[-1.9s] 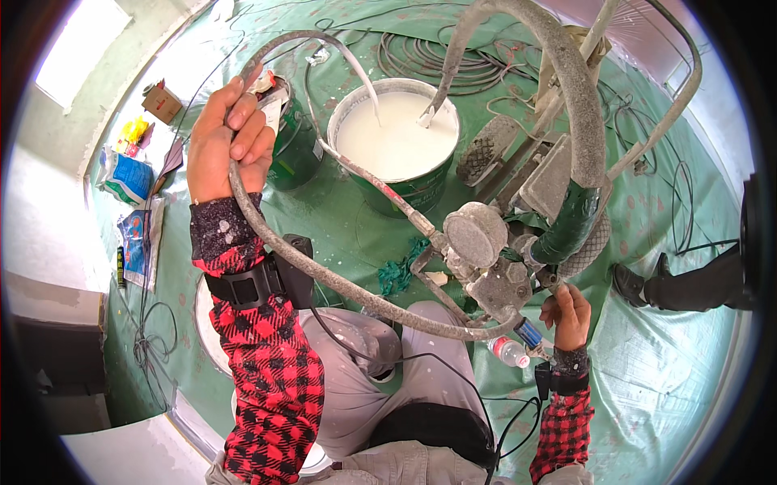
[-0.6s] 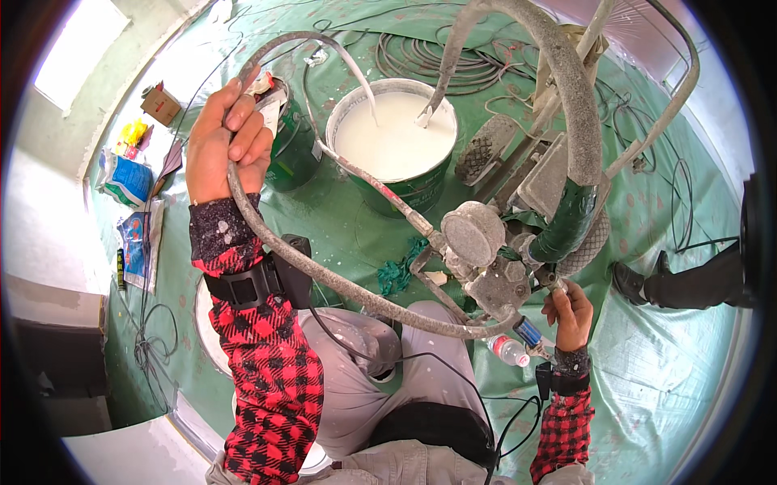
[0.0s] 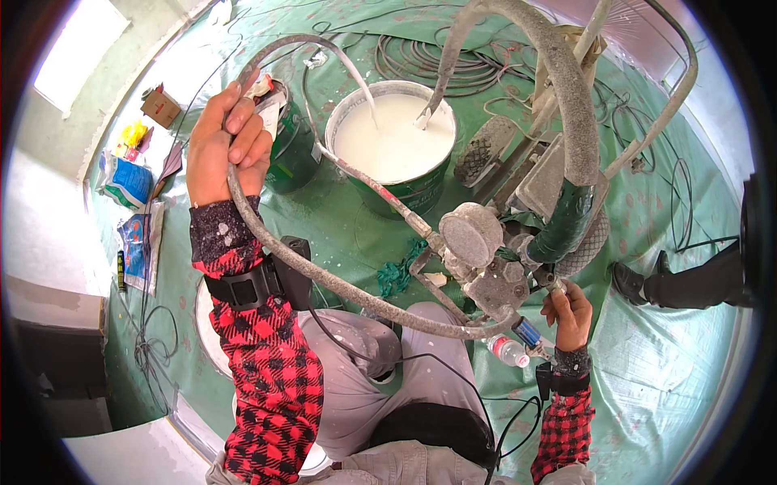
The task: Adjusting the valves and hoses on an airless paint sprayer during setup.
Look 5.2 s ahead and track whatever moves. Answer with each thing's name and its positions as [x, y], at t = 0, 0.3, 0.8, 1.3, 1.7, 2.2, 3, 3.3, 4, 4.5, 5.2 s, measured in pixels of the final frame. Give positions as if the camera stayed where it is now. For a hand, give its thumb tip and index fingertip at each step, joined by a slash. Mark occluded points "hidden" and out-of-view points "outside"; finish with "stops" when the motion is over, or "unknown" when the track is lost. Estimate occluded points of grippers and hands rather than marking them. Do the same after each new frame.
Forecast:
right hand: [559, 292]/[553, 284] [560, 292]/[553, 283] [559, 292]/[553, 283] [560, 291]/[553, 284] [565, 287]/[551, 289] [557, 293]/[558, 281] [555, 295]/[556, 282] [555, 295]/[555, 282] [556, 294]/[555, 281] [561, 291]/[555, 283] [553, 227]/[545, 193]

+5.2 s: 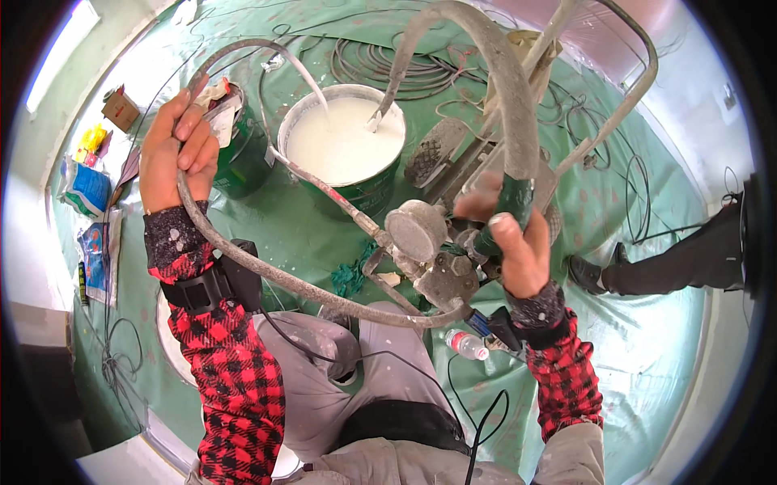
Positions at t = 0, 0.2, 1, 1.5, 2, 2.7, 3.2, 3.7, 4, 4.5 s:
left hand: [183, 94]/[204, 83] [188, 94]/[196, 95] [180, 90]/[203, 74] [181, 94]/[202, 78] [176, 100]/[192, 90] [181, 98]/[191, 97] [186, 93]/[200, 87] [180, 100]/[194, 92] [178, 102]/[198, 85] [186, 94]/[198, 95]
right hand: [500, 220]/[493, 189] [478, 215]/[483, 215] [584, 203]/[489, 184] [576, 215]/[500, 193] [519, 173]/[491, 216] [504, 180]/[514, 199] [477, 227]/[481, 207] [470, 236]/[479, 225] [485, 256]/[491, 223] [519, 282]/[519, 271]

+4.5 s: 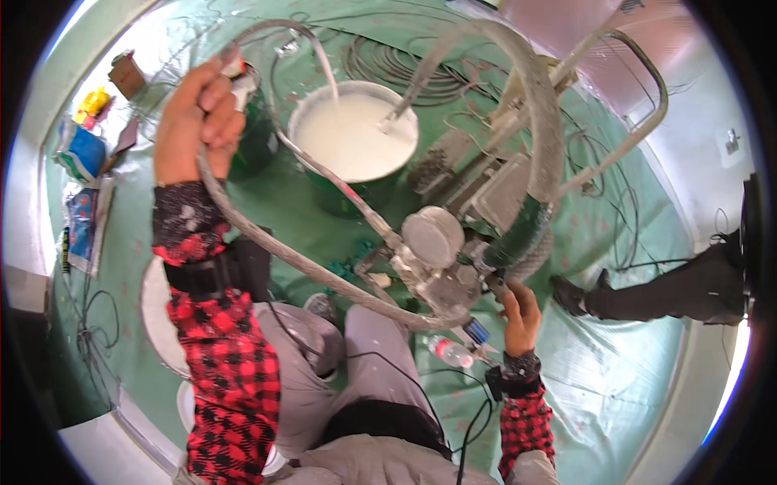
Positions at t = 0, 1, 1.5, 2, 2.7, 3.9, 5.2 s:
left hand: [216, 61]/[229, 65] [215, 64]/[237, 57] [215, 63]/[238, 55] [215, 64]/[231, 60] [215, 63]/[235, 55] [217, 60]/[237, 56] [220, 58]/[242, 51]
right hand: [511, 295]/[510, 284] [507, 295]/[501, 286] [509, 294]/[501, 287] [508, 294]/[501, 288] [509, 294]/[499, 290] [505, 290]/[499, 288] [520, 282]/[494, 303]

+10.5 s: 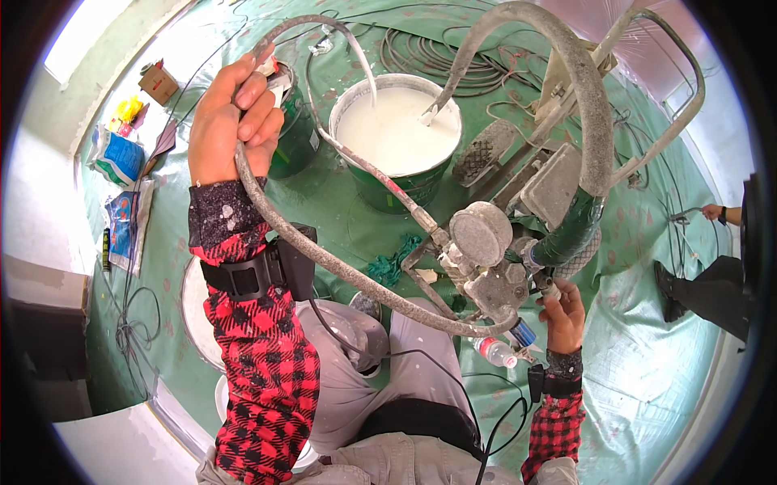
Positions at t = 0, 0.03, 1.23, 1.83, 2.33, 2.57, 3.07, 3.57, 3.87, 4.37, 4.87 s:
right hand: [550, 298]/[554, 283] [550, 297]/[554, 283] [561, 292]/[551, 284] [556, 294]/[551, 285] [557, 292]/[546, 290] [557, 291]/[545, 289] [558, 291]/[546, 290] [561, 290]/[546, 291] [566, 285]/[544, 298] [554, 294]/[550, 289] [564, 287]/[545, 292]

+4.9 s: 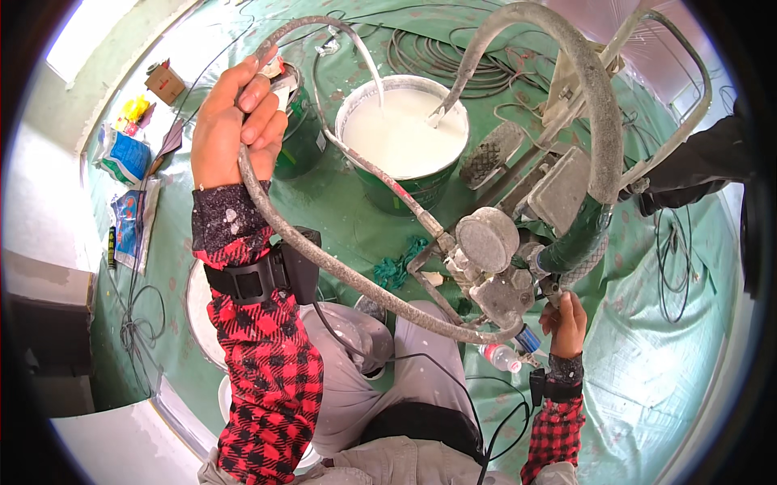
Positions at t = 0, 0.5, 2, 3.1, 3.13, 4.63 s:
right hand: [571, 292]/[551, 297] [562, 298]/[558, 289] [556, 304]/[560, 289] [571, 296]/[551, 300] stops

